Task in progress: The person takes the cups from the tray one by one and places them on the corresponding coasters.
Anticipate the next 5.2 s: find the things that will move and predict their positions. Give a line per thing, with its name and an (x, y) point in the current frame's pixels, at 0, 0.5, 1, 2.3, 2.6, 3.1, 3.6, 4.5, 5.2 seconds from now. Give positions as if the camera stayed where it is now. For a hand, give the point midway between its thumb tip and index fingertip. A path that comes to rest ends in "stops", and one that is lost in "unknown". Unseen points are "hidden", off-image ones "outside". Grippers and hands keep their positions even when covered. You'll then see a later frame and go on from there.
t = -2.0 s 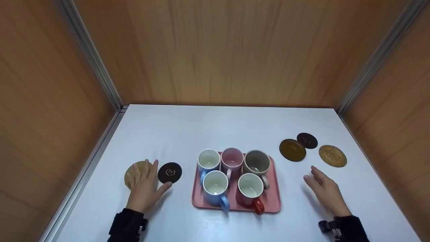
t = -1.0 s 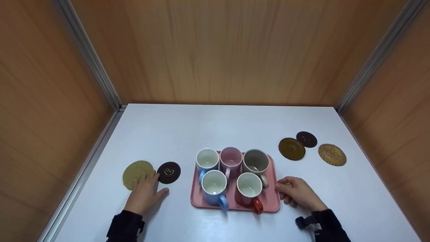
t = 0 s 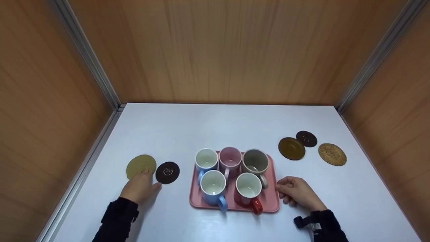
olive green round coaster: (141, 168) (148, 158) (157, 152) (179, 141) (180, 140) (185, 139) (187, 137) (190, 133) (191, 131)
left hand: (152, 177) (159, 171) (168, 166) (182, 157) (183, 156) (187, 155) (188, 152) (190, 145) (191, 143)

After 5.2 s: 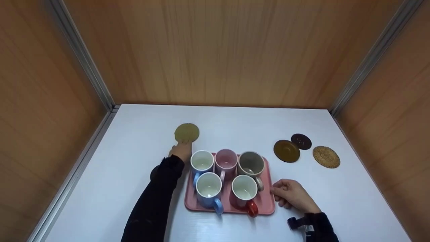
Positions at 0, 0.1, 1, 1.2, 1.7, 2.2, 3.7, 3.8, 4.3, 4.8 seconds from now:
small dark brown coaster: (159, 174) (159, 174) (161, 175) (160, 180) (159, 186) (159, 184) (164, 173) stops
left hand: (186, 145) (186, 145) (170, 174) (168, 181) (167, 199) (168, 198) (171, 189) stops

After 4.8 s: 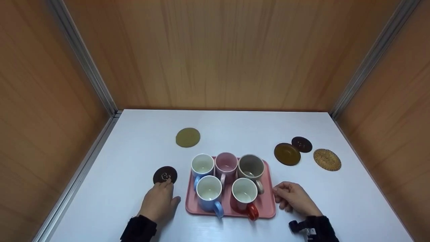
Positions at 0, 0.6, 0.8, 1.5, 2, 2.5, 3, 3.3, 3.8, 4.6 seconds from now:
small dark brown coaster: (165, 176) (166, 175) (166, 174) (167, 173) (169, 170) (170, 168) (170, 168) (170, 168) (182, 164) (180, 160)
left hand: (173, 192) (175, 190) (175, 191) (175, 189) (176, 186) (177, 183) (177, 183) (179, 183) (181, 175) (180, 170)

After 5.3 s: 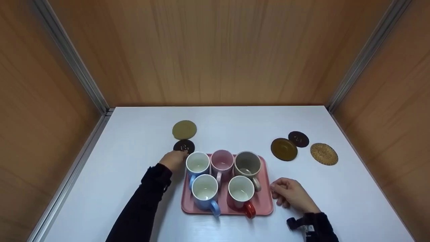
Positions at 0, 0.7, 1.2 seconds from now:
small dark brown coaster: (184, 147) (204, 139) (210, 133)
left hand: (186, 156) (202, 149) (208, 142)

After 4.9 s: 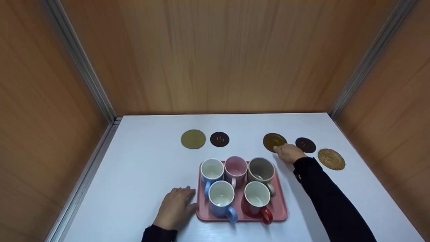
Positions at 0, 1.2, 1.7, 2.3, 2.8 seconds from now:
glossy amber-brown round coaster: (275, 143) (263, 141) (259, 141) (250, 141) (250, 141)
right hand: (273, 148) (261, 148) (257, 148) (249, 148) (255, 146)

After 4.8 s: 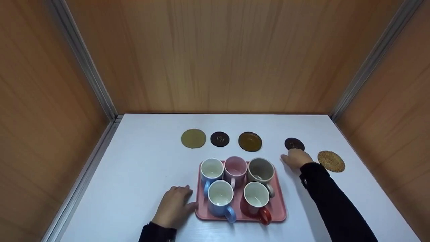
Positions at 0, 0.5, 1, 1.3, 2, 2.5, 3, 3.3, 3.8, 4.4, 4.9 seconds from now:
small dark brown coaster: (294, 145) (294, 145) (290, 144) (287, 144) (279, 143) (272, 141) (271, 142) (270, 141) (265, 141) stops
right hand: (283, 157) (283, 157) (280, 157) (275, 155) (268, 151) (262, 151) (260, 153) (259, 152) (256, 156) (255, 153) (255, 152)

